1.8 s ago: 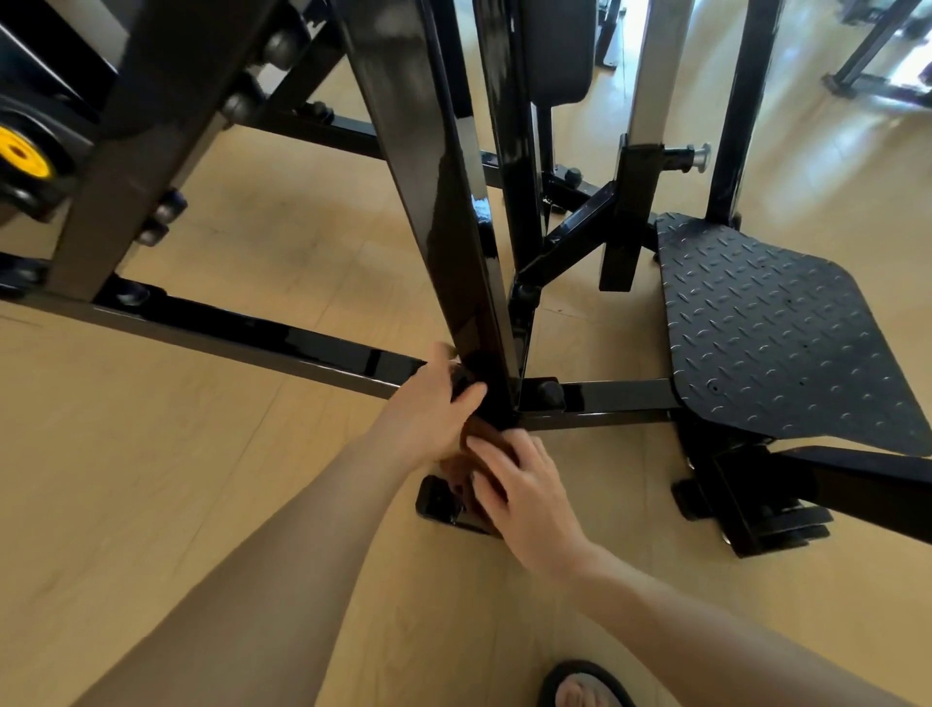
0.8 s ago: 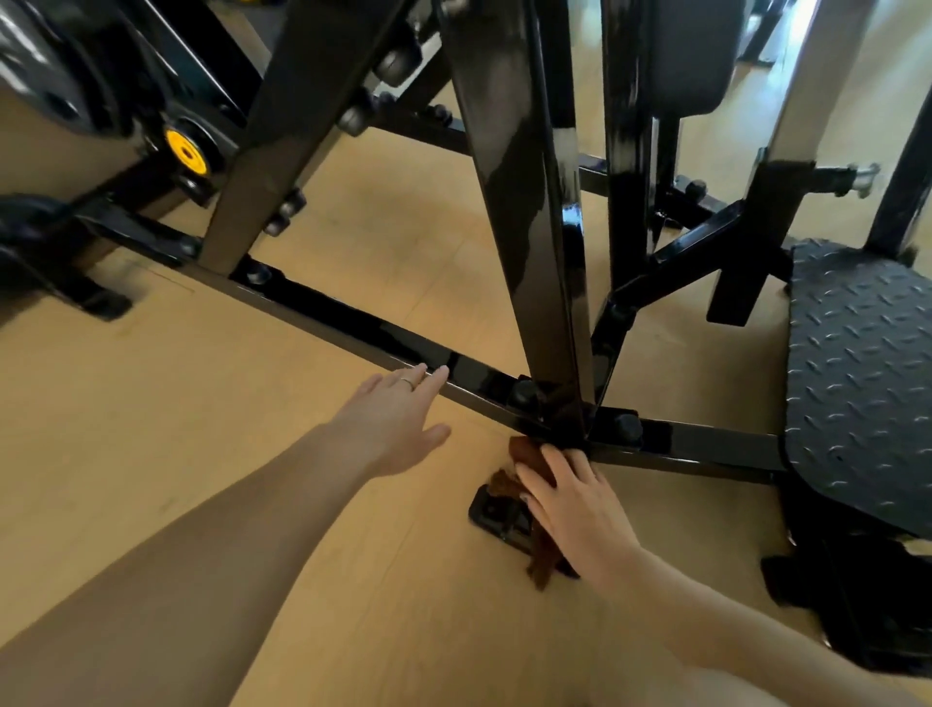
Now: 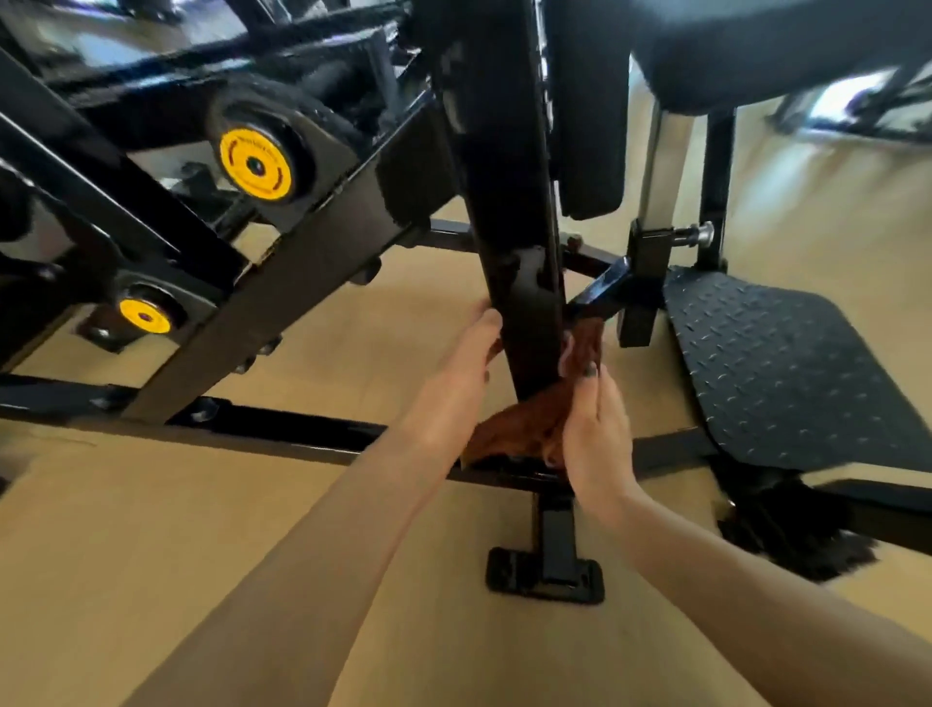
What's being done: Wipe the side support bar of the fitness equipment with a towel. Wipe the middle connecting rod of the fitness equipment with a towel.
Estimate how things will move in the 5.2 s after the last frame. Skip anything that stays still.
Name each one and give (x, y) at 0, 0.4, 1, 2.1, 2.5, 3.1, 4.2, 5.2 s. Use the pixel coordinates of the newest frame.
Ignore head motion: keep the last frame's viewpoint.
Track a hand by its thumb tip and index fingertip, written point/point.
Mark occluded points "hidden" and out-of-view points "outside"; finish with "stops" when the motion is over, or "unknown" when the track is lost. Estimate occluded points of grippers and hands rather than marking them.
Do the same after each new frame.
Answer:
brown towel: (546, 413) (534, 237) (534, 267) (411, 43) (452, 43) (372, 95) (248, 167) (331, 166)
left hand: (498, 302)/(511, 285) (487, 304)/(515, 299) (447, 296)/(499, 298) outside (231, 51)/(267, 25) (212, 77)/(266, 66) (200, 99)/(243, 123) (327, 51)/(318, 58)
right hand: (578, 361)/(559, 352) (571, 182)/(540, 197) (563, 242)/(550, 234) outside (363, 128)/(358, 71) (287, 123)/(308, 94) (214, 228)/(299, 45) outside

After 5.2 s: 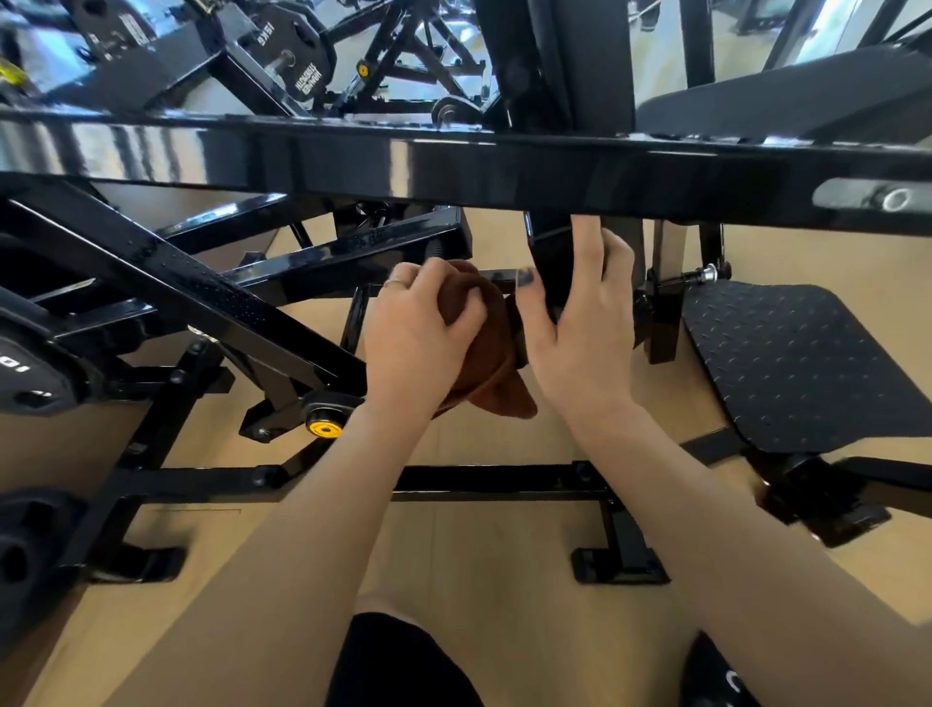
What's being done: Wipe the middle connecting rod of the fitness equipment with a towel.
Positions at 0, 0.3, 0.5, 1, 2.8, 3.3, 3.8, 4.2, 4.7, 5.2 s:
brown towel: (478, 343) (474, 330) (481, 336) (468, 332) (405, 366) (402, 396) (386, 415) (390, 412) (349, 402) (346, 458)
left hand: (473, 283)/(457, 275) (456, 274)/(440, 273) (488, 300)/(466, 284) (446, 274)/(433, 279) (408, 337)/(400, 333) (376, 372)/(366, 346) (376, 400)/(365, 372) (390, 410)/(379, 359) (323, 381)/(312, 362) (325, 446)/(307, 418)
right hand: (528, 266)/(576, 212) (516, 270)/(576, 219) (528, 276)/(579, 220) (520, 287)/(581, 223) (532, 255)/(578, 225) (534, 257)/(595, 234) (497, 283)/(580, 213) (375, 331)/(400, 253) (408, 313)/(414, 299) (410, 314)/(412, 299)

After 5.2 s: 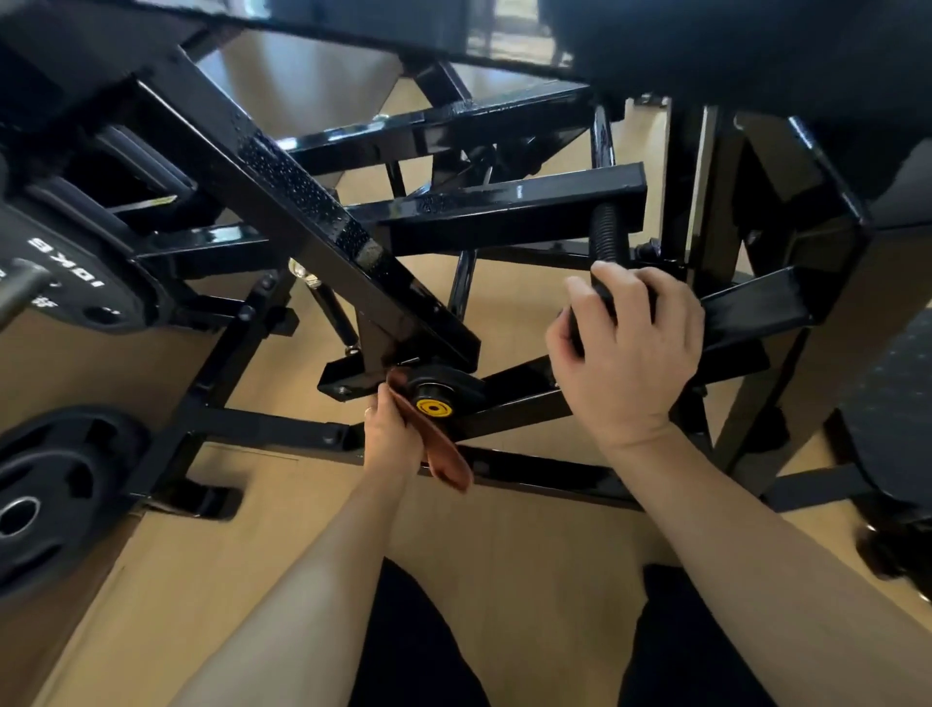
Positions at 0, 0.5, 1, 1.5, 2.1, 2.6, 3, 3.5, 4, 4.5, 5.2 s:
brown towel: (430, 434) (434, 436) (375, 439) (451, 439) (602, 399) (608, 417) (604, 401) (747, 354) (738, 379) (578, 444) (444, 455)
left hand: (409, 418)/(391, 384) (408, 413)/(410, 397) (359, 429)/(349, 417) (407, 413)/(397, 402) (595, 381)/(579, 369) (607, 389)/(596, 393) (626, 398)/(603, 388) (696, 375)/(722, 350) (686, 376)/(720, 367) (569, 434)/(600, 429) (418, 461)/(440, 449)
right hand: (584, 295)/(584, 276) (579, 296)/(583, 275) (584, 294)/(591, 277) (641, 353)/(669, 306) (798, 413)/(779, 382) (718, 417)/(851, 356) (740, 424)/(846, 356) (840, 425)/(859, 352) (855, 413)/(856, 352) (748, 449)/(818, 402) (539, 506)/(531, 455)

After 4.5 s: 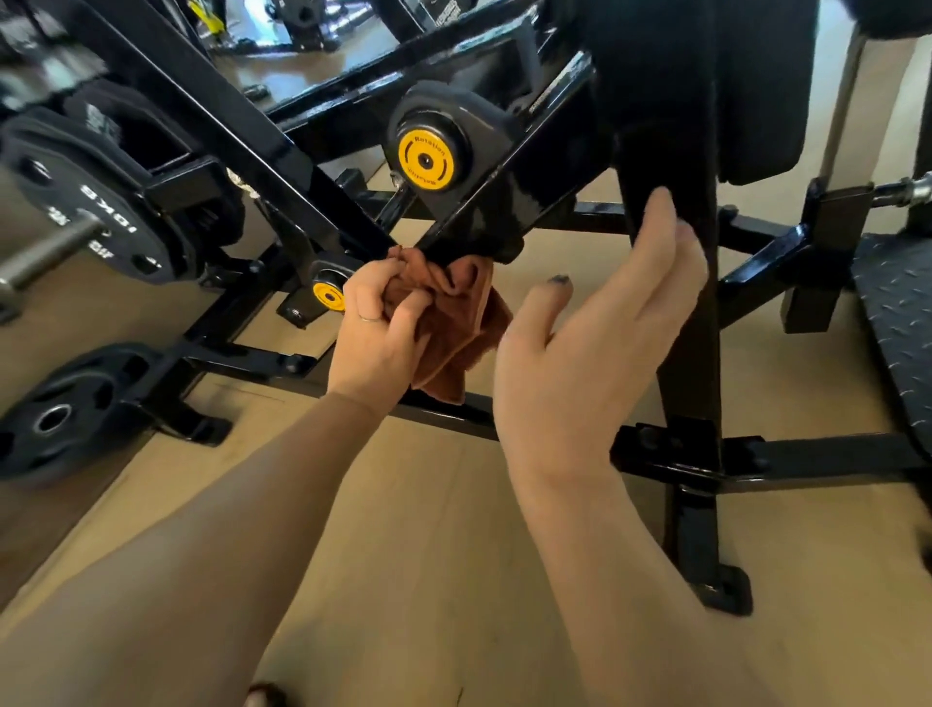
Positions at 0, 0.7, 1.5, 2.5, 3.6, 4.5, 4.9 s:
brown towel: (447, 318) (378, 375) (483, 403) (559, 414) (462, 401) (572, 433) (502, 417)
left hand: (444, 310)/(465, 297) (355, 382)/(371, 366) (500, 424)/(505, 394) (458, 453)/(476, 380) (397, 420)/(403, 376) (403, 434)/(407, 370) (403, 436)/(406, 369)
right hand: (574, 271)/(657, 202) (471, 436)/(474, 387) (544, 431)/(538, 376) (521, 436)/(551, 384) (460, 413)/(470, 401) (562, 438)/(576, 431) (464, 399)/(477, 388)

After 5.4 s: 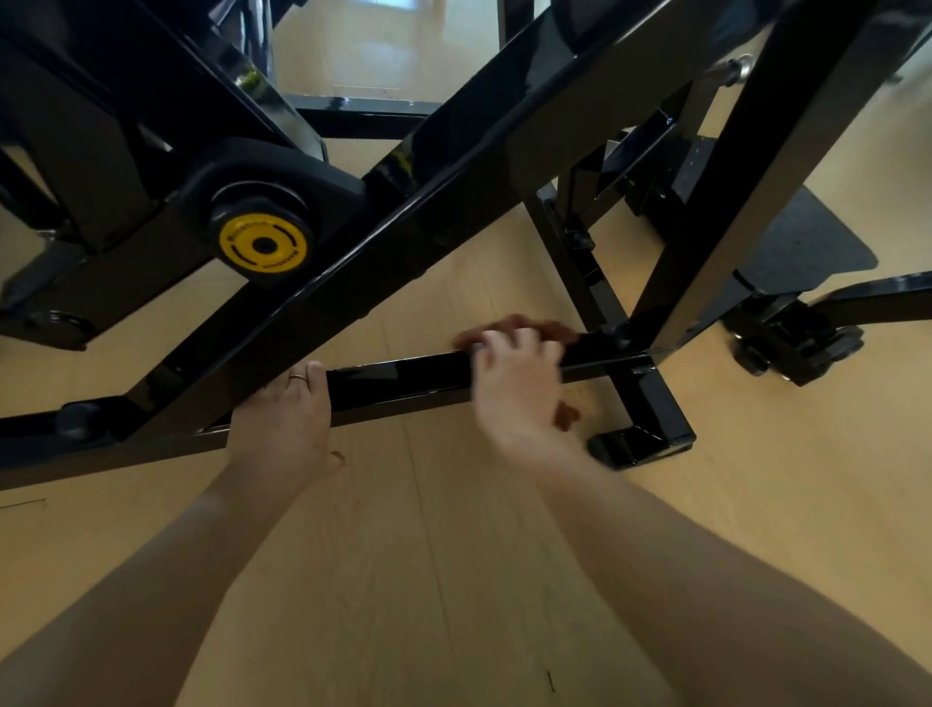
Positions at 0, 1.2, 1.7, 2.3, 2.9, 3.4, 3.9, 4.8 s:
brown towel: (521, 350) (447, 392) (526, 209) (189, 96) (356, 350) (86, 403) (46, 448) outside
left hand: (349, 448)/(316, 361) (341, 442)/(348, 331) (324, 429)/(318, 407) (241, 232)/(144, 121) (14, 488)/(23, 338) outside outside outside
right hand: (489, 343)/(489, 342) (430, 302)/(409, 300) (397, 189)/(408, 166) (148, 160)/(146, 131) (201, 402)/(183, 361) (85, 448)/(79, 422) outside/(4, 385) outside

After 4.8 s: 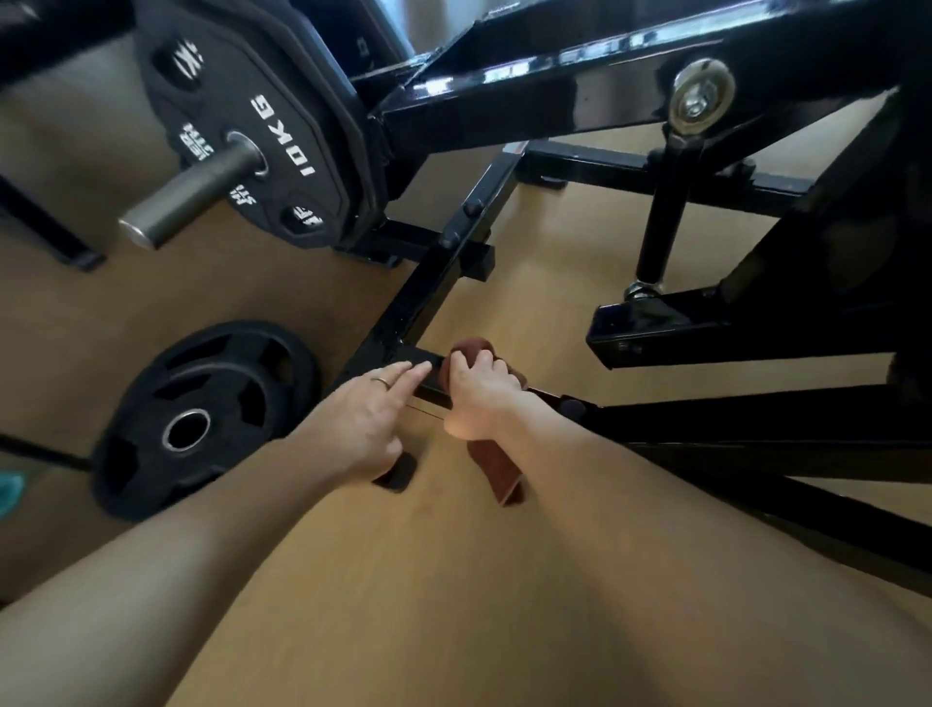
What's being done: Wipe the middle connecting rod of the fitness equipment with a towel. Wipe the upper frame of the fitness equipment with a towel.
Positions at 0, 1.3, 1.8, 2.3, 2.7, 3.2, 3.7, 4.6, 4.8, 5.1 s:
brown towel: (484, 415) (492, 411) (475, 403) (470, 388) (410, 365) (342, 417) (424, 340) (419, 295) (434, 274) (425, 289)
left hand: (399, 426)/(429, 350) (506, 429)/(522, 374) (492, 426)/(505, 369) (514, 434)/(523, 377) (418, 388)/(434, 341) (336, 423)/(338, 410) (432, 288)/(424, 278) (446, 293)/(434, 271) (463, 265)/(430, 235) (439, 296)/(417, 278)
right hand: (453, 419)/(454, 354) (559, 336)/(528, 385) (542, 362)/(531, 395) (547, 370)/(541, 406) (521, 357)/(534, 387) (483, 359)/(488, 394) (489, 363)/(489, 389) (486, 361)/(487, 389) (484, 362)/(486, 388) (478, 361)/(483, 390)

